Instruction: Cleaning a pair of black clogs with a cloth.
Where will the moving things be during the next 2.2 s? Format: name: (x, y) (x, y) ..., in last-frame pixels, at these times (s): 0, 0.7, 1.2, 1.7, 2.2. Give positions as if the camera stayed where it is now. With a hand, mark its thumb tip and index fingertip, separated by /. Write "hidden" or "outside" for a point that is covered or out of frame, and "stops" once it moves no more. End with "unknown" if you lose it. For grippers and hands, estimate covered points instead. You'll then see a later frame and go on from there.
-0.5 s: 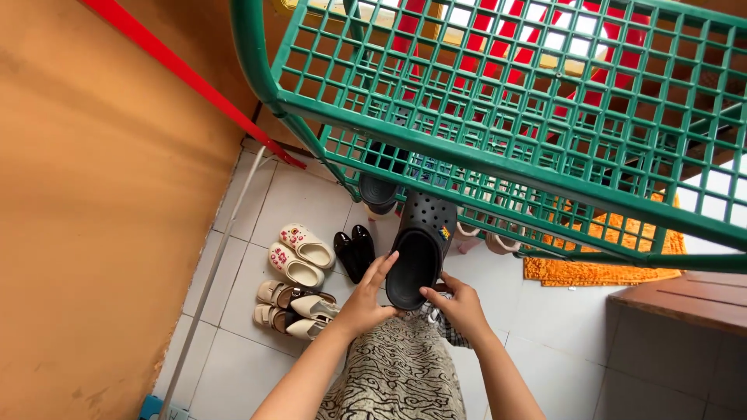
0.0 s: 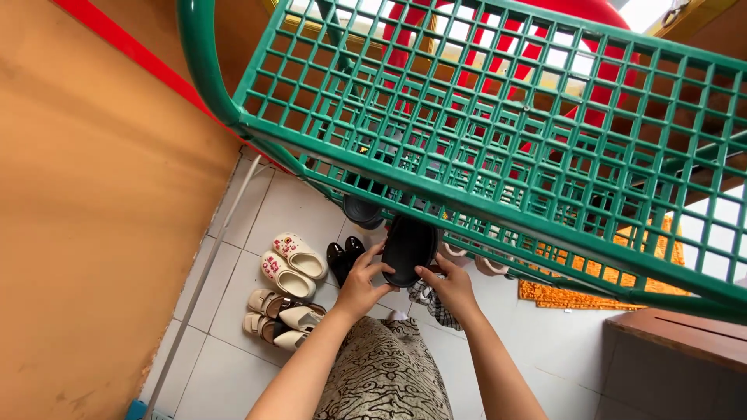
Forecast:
black clog: (417, 229) (415, 200) (418, 197) stops
checkered cloth: (439, 306) (440, 276) (440, 274) (442, 281) (407, 288)
left hand: (399, 287)/(392, 272) (399, 259)/(398, 248) (399, 259)/(398, 243) (375, 249)/(373, 232) (391, 273)/(395, 280)
right hand: (415, 266)/(436, 255) (430, 248)/(439, 236) (436, 239)/(440, 229) (436, 245)/(444, 234) (421, 266)/(416, 269)

